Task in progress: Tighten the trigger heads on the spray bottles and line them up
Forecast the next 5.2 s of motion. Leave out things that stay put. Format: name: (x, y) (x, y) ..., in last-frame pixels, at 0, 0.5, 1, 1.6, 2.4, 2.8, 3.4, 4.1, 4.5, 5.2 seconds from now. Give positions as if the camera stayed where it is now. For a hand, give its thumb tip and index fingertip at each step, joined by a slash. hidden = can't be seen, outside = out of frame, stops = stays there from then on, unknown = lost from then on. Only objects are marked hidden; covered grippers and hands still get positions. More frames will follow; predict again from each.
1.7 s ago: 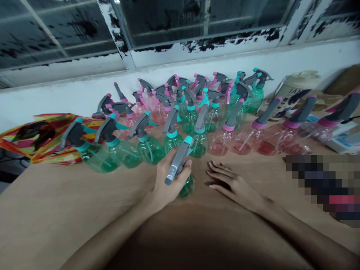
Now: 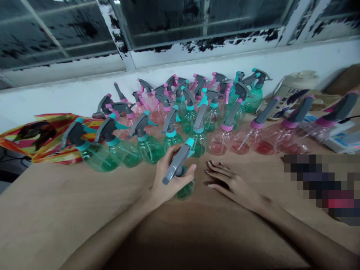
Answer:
green spray bottle with grey trigger head: (182, 175) (181, 173) (177, 174) (89, 199) (68, 164) (63, 167) (60, 161) stops
green spray bottle with grey trigger head: (91, 151) (91, 151) (91, 151) (91, 151) (91, 151) (91, 161) (75, 194) (134, 220) (173, 198) (162, 177)
left hand: (193, 165)/(188, 149) (191, 167)/(181, 150) (187, 177)/(181, 163) (95, 201)/(97, 190) (71, 165)/(69, 158) (53, 169)/(52, 159) (37, 218)/(35, 194) (142, 204)/(144, 183) (185, 179)/(188, 163) (170, 160)/(172, 149)
right hand: (212, 186)/(205, 173) (212, 185)/(205, 173) (206, 191)/(200, 172) (154, 207)/(151, 195) (79, 170)/(93, 145) (80, 163)/(91, 145) (64, 201)/(79, 180) (131, 225)/(134, 199) (194, 201)/(189, 175) (197, 183)/(193, 171)

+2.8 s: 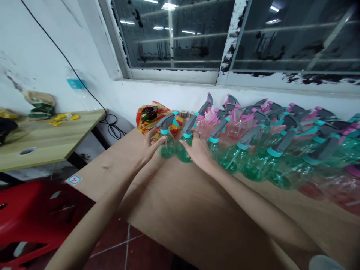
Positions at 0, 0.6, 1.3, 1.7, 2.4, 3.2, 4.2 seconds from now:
green spray bottle with grey trigger head: (186, 142) (181, 163) (248, 212) (292, 213) (273, 185) (297, 197) (296, 197)
left hand: (164, 137)/(160, 129) (173, 168)/(166, 150) (275, 201)/(277, 182) (319, 199)/(322, 184) (290, 172)/(289, 161) (322, 188)/(319, 181) (316, 187)/(316, 178)
right hand: (182, 140)/(189, 130) (178, 164)/(184, 153) (238, 215)/(240, 191) (293, 229)/(282, 197) (288, 211)/(278, 194) stops

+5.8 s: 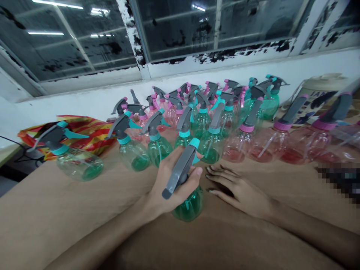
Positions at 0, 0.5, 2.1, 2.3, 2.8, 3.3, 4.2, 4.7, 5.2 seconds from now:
green spray bottle with grey trigger head: (184, 187) (185, 187) (184, 187) (184, 187) (184, 186) (184, 187) (186, 186) (175, 193) (83, 189)
left hand: (200, 170)/(201, 161) (200, 170)/(202, 157) (201, 172)/(204, 158) (201, 174)/(205, 157) (202, 176)/(207, 157) (201, 173)/(200, 168) (203, 177)/(207, 155) (188, 185)/(188, 177) (93, 175)/(94, 175)
right hand: (214, 192)/(206, 178) (213, 192)/(206, 179) (214, 192)/(205, 178) (214, 193)/(205, 178) (214, 192)/(206, 179) (214, 192)/(205, 178) (214, 192)/(206, 178) (213, 192)/(206, 180) (204, 196)/(199, 184)

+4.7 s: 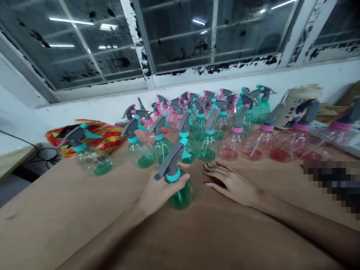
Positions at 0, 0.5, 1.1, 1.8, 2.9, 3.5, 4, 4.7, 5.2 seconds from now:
green spray bottle with grey trigger head: (176, 181) (102, 178) (115, 157) (113, 149) stops
green spray bottle with grey trigger head: (137, 146) (137, 146) (137, 146) (137, 151) (198, 201) (210, 178) (212, 172) (210, 173) (207, 173)
left hand: (186, 175)/(187, 169) (109, 167)/(109, 168) (118, 149)/(116, 153) (102, 180)/(91, 165) (217, 183)/(216, 161) (221, 162)/(225, 147) (224, 163)/(229, 151) (220, 161)/(224, 154) (217, 162)/(223, 152)
right hand: (209, 185)/(203, 175) (201, 189)/(198, 179) (137, 161)/(147, 148) (127, 154)/(140, 138) (191, 232)/(194, 185) (231, 184)/(225, 173) (225, 179)/(218, 172) stops

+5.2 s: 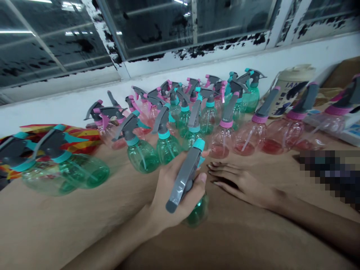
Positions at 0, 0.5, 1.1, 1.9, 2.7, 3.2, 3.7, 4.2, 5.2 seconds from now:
left hand: (203, 175)/(210, 161) (203, 175)/(211, 163) (200, 173)/(207, 171) (202, 174)/(208, 159) (199, 174)/(204, 171) (205, 174)/(207, 157) (205, 174)/(205, 165) (203, 173)/(204, 169) (204, 175)/(207, 154)

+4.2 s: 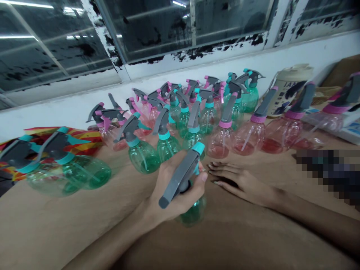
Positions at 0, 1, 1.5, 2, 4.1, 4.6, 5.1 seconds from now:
green spray bottle with grey trigger head: (187, 191) (189, 189) (189, 189) (189, 188) (108, 161) stops
green spray bottle with grey trigger head: (138, 149) (138, 149) (138, 149) (138, 149) (125, 160) (108, 206) hidden
left hand: (203, 172)/(204, 168) (203, 174)/(206, 153) (206, 174)/(204, 168) (207, 176)/(202, 152) (108, 162)/(90, 144) (102, 213)/(98, 183) (162, 253)/(165, 213)
right hand: (219, 185)/(208, 176) (219, 185)/(208, 176) (219, 185)/(208, 176) (219, 184)/(209, 176) (126, 161)/(144, 137) (117, 199)/(141, 172) outside/(162, 231)

